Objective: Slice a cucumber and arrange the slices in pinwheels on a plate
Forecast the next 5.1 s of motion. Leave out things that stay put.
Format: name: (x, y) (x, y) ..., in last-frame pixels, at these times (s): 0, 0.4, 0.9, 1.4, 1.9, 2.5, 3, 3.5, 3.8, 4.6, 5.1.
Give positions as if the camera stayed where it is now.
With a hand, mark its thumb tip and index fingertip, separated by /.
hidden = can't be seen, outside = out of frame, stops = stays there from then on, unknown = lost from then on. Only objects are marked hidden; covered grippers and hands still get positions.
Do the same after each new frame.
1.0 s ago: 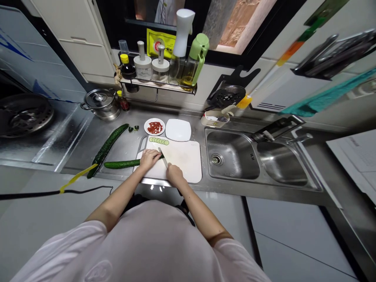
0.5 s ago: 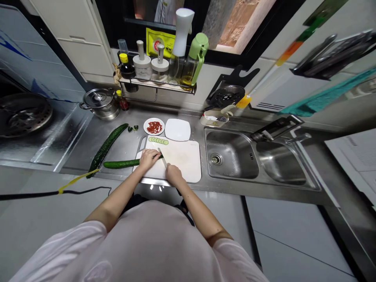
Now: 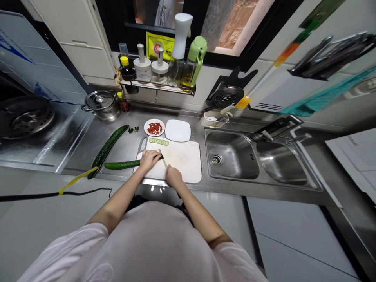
kitchen knife with black handle: (165, 162) (164, 159) (165, 163) (163, 158) (164, 160) (166, 164) (168, 167) (174, 167) (180, 165) (182, 167) (185, 168)
round cucumber slice: hidden hidden hidden hidden hidden hidden hidden (166, 155) (168, 154) (169, 150) (170, 144)
left hand: (160, 156)/(161, 156) (160, 156)/(161, 156) (160, 156)/(161, 156) (160, 156)/(161, 156) (160, 156)/(161, 156) (160, 156)/(161, 156) (160, 156)/(161, 156) (161, 155)/(162, 155) (161, 150)/(161, 147) (169, 150)/(169, 150) (167, 143)/(170, 142)
right hand: (169, 172)/(168, 170) (168, 169)/(166, 167) (170, 172)/(168, 171) (167, 167)/(165, 165) (168, 171)/(167, 168) (171, 175)/(169, 173) (171, 178)/(170, 176) (178, 175)/(177, 174) (186, 170)/(186, 163) (187, 173)/(188, 166) (188, 172)/(189, 169)

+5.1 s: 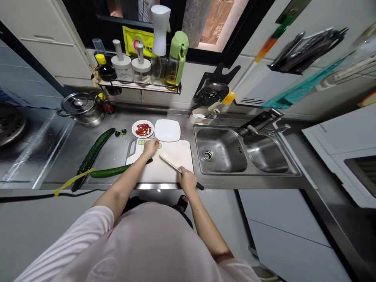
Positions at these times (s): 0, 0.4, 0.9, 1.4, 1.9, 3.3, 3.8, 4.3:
long cucumber with cut end: (122, 169) (122, 169) (122, 169) (121, 169) (123, 168) (111, 158) stops
left hand: (157, 144)/(160, 143) (158, 144)/(159, 145) (156, 142)/(158, 142) (143, 166)/(141, 156) (128, 171)/(130, 165) (121, 155)/(115, 151) (116, 155)/(117, 155) (146, 155)/(146, 153)

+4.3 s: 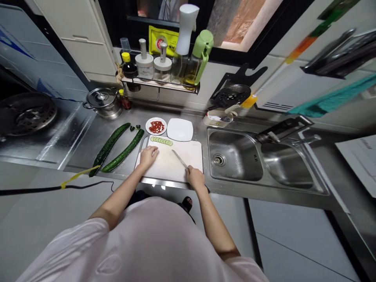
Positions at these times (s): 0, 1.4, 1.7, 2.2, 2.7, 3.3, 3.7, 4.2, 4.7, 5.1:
kitchen knife with black handle: (184, 164) (185, 163) (181, 164) (172, 165) (171, 164) (170, 164) (170, 163) (172, 165) (171, 164) (170, 164)
round cucumber slice: (170, 143) (160, 153) stops
right hand: (188, 170)/(188, 171) (188, 168)/(190, 169) (184, 169)/(186, 168) (177, 170)/(177, 170) (177, 172)/(175, 170) (177, 172)/(173, 169) (175, 170)/(173, 168) (179, 174)/(177, 172) (178, 172)/(174, 170) (176, 170)/(173, 168)

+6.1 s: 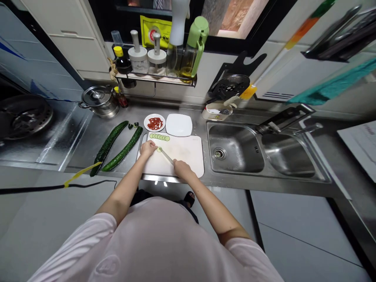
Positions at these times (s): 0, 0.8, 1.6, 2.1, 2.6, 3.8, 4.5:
kitchen knife with black handle: (171, 161) (172, 162) (186, 162) (186, 160) (186, 160) (186, 161) (183, 162)
round cucumber slice: (160, 150) (159, 149) (160, 149) (154, 142) stops
round cucumber slice: (167, 138) (167, 138) (167, 138) (167, 138) (167, 138) (166, 149) (166, 151)
left hand: (157, 147)/(155, 146) (156, 147)/(155, 146) (159, 149)/(159, 148) (151, 142)/(152, 140) (152, 142)/(152, 142) (165, 149)/(165, 146) (165, 154)/(163, 151)
right hand: (178, 167)/(174, 165) (179, 170)/(176, 167) (188, 167)/(188, 168) stops

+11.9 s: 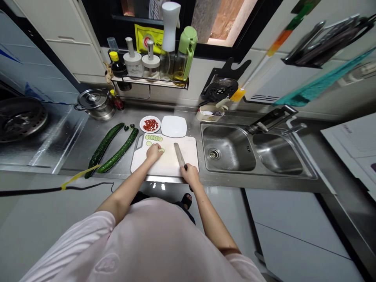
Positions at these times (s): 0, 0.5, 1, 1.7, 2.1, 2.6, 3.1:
round cucumber slice: (162, 150) (157, 150) (149, 144) stops
round cucumber slice: (160, 139) (160, 139) (160, 139) (160, 139) (160, 139) (160, 138) (161, 155)
left hand: (162, 151)/(160, 149) (158, 151)/(156, 150) (148, 145)/(146, 146) (147, 145)/(147, 143) (159, 142)/(159, 137) (161, 139)/(161, 138) (159, 155)/(159, 155)

